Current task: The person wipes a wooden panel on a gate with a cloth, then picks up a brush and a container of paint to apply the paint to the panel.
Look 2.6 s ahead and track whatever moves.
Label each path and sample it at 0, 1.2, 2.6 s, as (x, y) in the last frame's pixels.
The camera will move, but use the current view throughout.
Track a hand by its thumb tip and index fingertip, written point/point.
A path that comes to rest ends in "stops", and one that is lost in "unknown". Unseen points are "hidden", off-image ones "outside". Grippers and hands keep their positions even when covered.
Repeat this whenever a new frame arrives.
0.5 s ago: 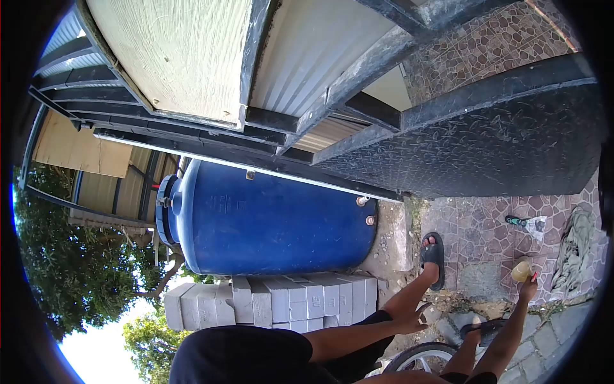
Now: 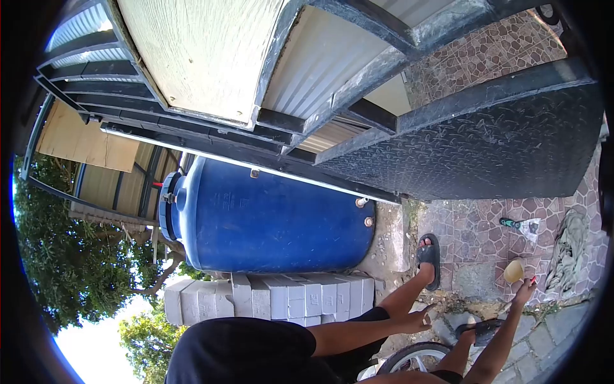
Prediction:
small paint container with red-handled brush: (516, 272) (522, 261) (515, 285)
crumpled grey-green cloth: (567, 252) (567, 252) (558, 331)
left hand: (431, 313)/(436, 283) (426, 314)/(430, 298) (452, 339)/(468, 309)
right hand: (531, 278)/(536, 279) (517, 262)/(527, 259) unknown

